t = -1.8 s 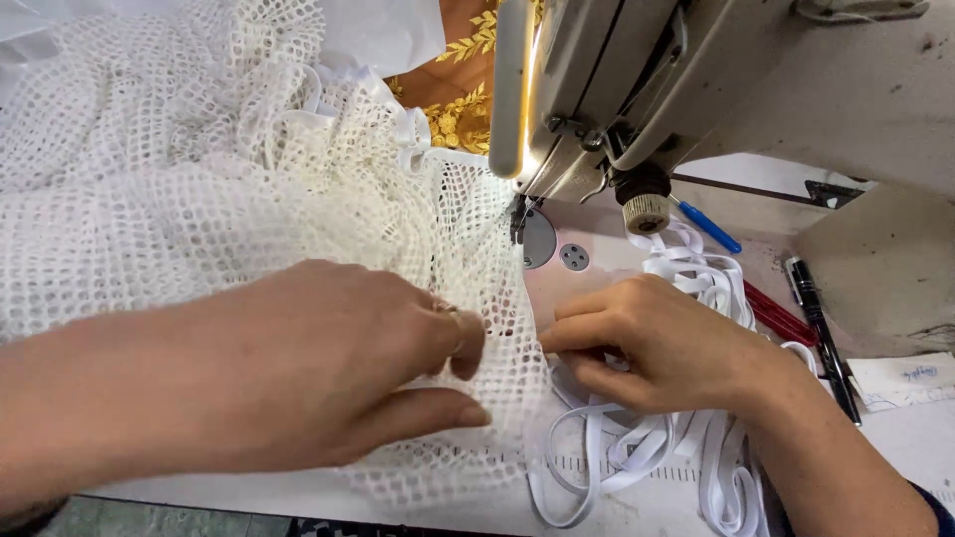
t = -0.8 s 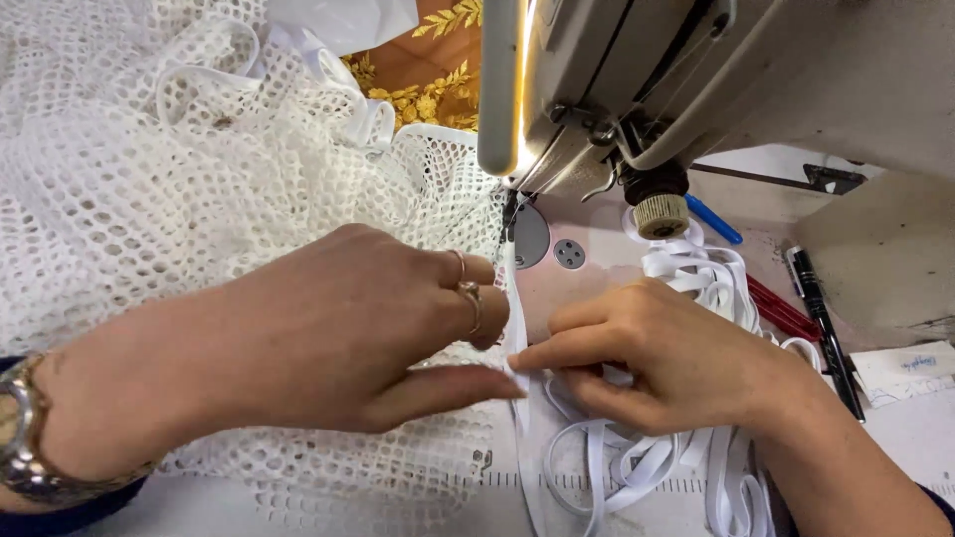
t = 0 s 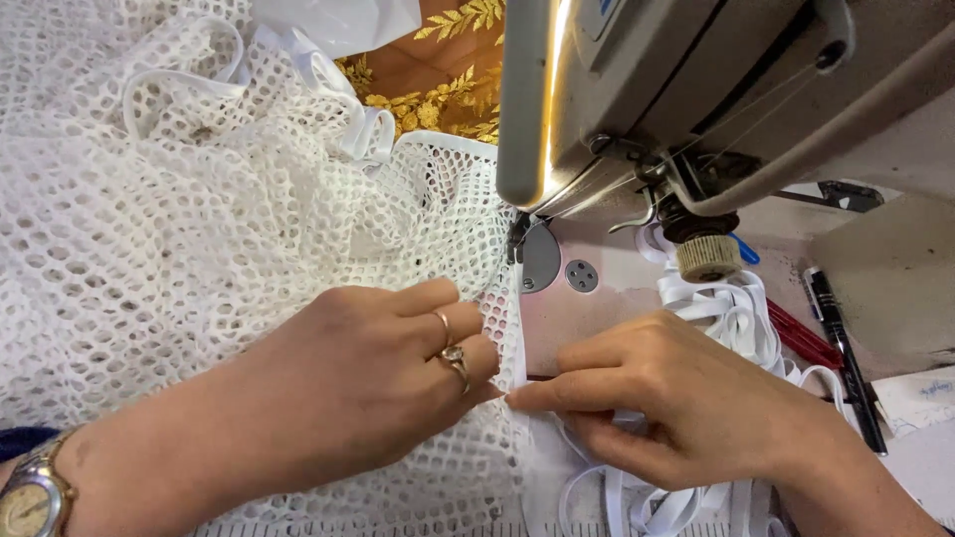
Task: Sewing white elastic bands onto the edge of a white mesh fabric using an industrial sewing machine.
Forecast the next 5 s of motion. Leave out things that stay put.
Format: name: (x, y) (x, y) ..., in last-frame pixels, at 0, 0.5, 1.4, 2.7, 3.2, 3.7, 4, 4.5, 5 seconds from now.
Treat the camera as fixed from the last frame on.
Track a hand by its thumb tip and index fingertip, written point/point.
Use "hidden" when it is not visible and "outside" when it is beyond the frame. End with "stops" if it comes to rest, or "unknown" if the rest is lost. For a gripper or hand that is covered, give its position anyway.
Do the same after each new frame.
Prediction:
white mesh fabric: (261, 239) (270, 247) (271, 250) (271, 253) (270, 256) (270, 256) (269, 255) (270, 248) (275, 241)
white elastic band: (679, 501) (667, 487) (666, 464) (664, 463) (667, 461) (667, 464) (665, 466) (667, 474) (676, 453)
left hand: (504, 396)/(452, 382) (488, 408)/(494, 351) (487, 409)/(491, 348) (483, 412)/(493, 346) (488, 430)/(489, 348) (484, 417)/(496, 340) (484, 420)/(494, 340) (505, 394)/(497, 322) (503, 403)/(500, 328)
right hand: (561, 408)/(505, 408) (562, 382)/(518, 385) (568, 342)/(524, 323) (568, 338)/(515, 317) (569, 328)/(528, 308) (567, 343)/(519, 324) (569, 356)/(515, 335) (561, 366)/(528, 351) (566, 315)/(520, 284)

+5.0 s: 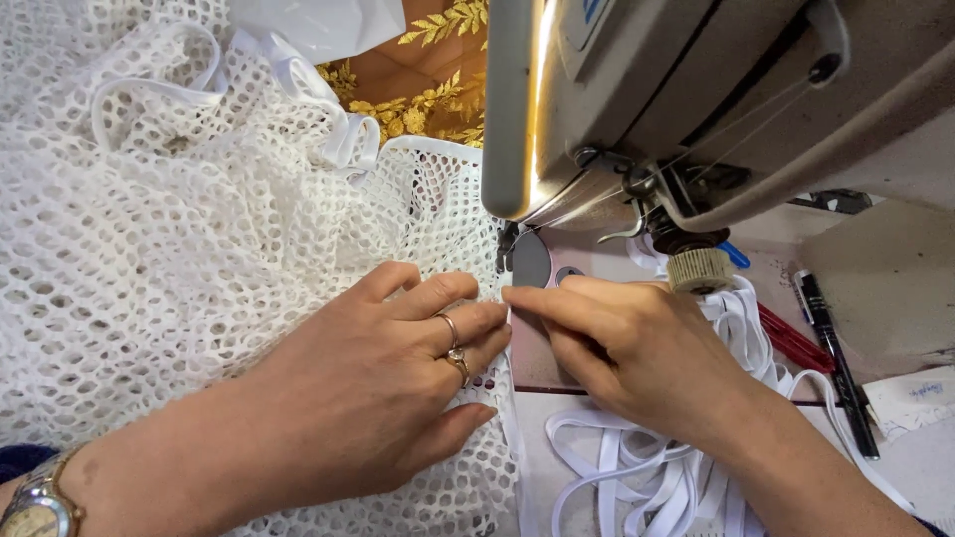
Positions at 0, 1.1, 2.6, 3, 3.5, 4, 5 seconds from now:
white elastic band: (668, 468) (669, 472) (667, 493) (665, 494) stops
left hand: (492, 420)/(488, 342) (489, 389)/(493, 314) (505, 465)/(460, 402) (488, 487)/(462, 384) (453, 422)/(461, 382) (433, 443)/(468, 371) (428, 454)/(467, 359)
right hand: (556, 327)/(509, 296) (544, 324)/(510, 286) (574, 395)/(528, 391) (569, 395)/(528, 390) (572, 391)/(527, 387) (569, 396)/(528, 390) (571, 393)/(521, 384)

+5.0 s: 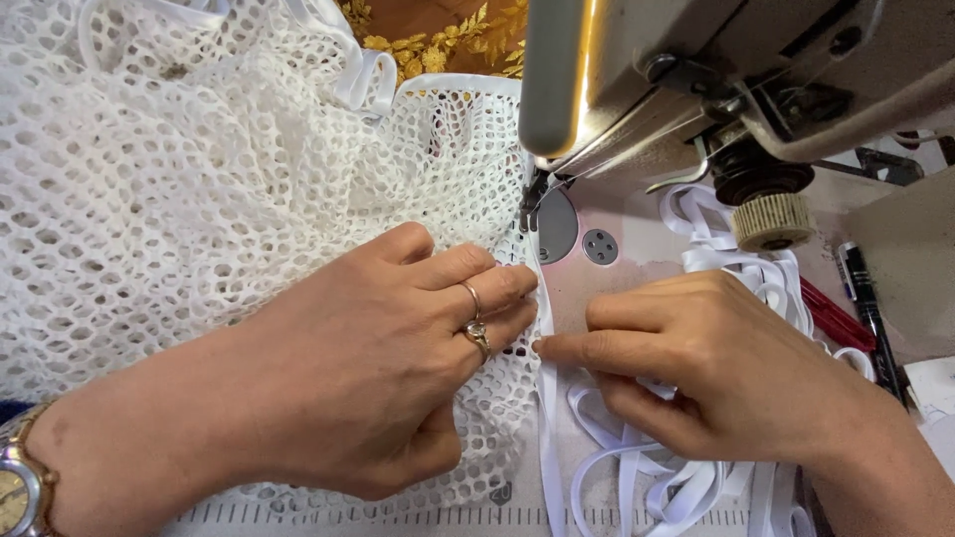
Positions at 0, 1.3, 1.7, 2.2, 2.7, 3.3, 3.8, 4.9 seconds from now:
white elastic band: (692, 477) (689, 454) (690, 456) (697, 449) (697, 442) (697, 442) (697, 449) (696, 471)
left hand: (444, 421)/(486, 325) (452, 418)/(522, 319) (448, 417)/(517, 319) (460, 406)/(534, 303) (464, 401)/(527, 307) (464, 378)/(516, 296) (462, 364)/(521, 276) (465, 354)/(524, 266)
right hand: (597, 364)/(543, 353) (600, 325)/(540, 317) (588, 335)/(534, 309) (582, 322)/(542, 306) (574, 286)/(530, 257) (567, 289)/(532, 253) (567, 288)/(529, 244) (609, 362)/(548, 352)

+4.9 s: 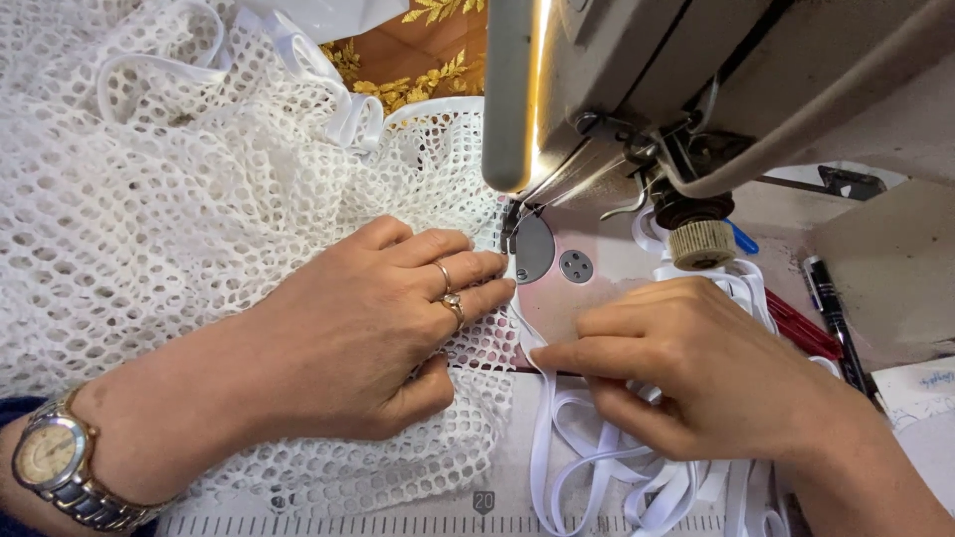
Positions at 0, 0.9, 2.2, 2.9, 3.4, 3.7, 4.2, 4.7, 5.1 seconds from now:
white elastic band: (668, 474) (667, 486) (658, 490) (658, 493) (662, 463) (662, 462) (664, 471) (670, 448) (671, 449)
left hand: (453, 370)/(507, 285) (480, 449)/(461, 390) (485, 482)/(486, 370) (483, 483)/(495, 354) (484, 483)/(502, 347) (479, 482)/(493, 350) (499, 449)/(495, 346) (496, 454)/(508, 320) (499, 450)/(509, 320)
right hand: (588, 374)/(531, 366) (570, 387)/(524, 386) (562, 394)/(513, 381) (561, 394)/(517, 388) (574, 354)/(534, 346) (566, 356)/(517, 347) (564, 363)/(517, 348) (565, 314)/(525, 293) (556, 309)/(515, 277)

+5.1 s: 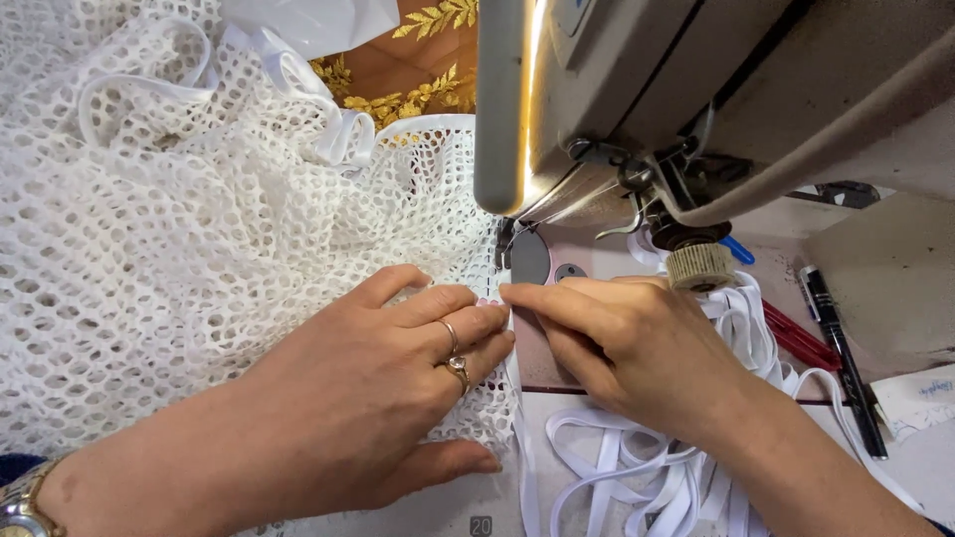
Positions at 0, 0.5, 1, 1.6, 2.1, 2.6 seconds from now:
white elastic band: (667, 468) (667, 464) (666, 468) (667, 504) (670, 517) (670, 521)
left hand: (493, 471)/(502, 337) (495, 449)/(502, 321) (495, 422)/(501, 299) (493, 420)/(494, 303) outside/(450, 391) (465, 511)/(420, 474)
right hand: (549, 325)/(507, 294) (541, 321)/(509, 289) (542, 317)/(508, 278) (561, 395)/(513, 385) (572, 415)/(520, 410) (573, 416)/(516, 422)

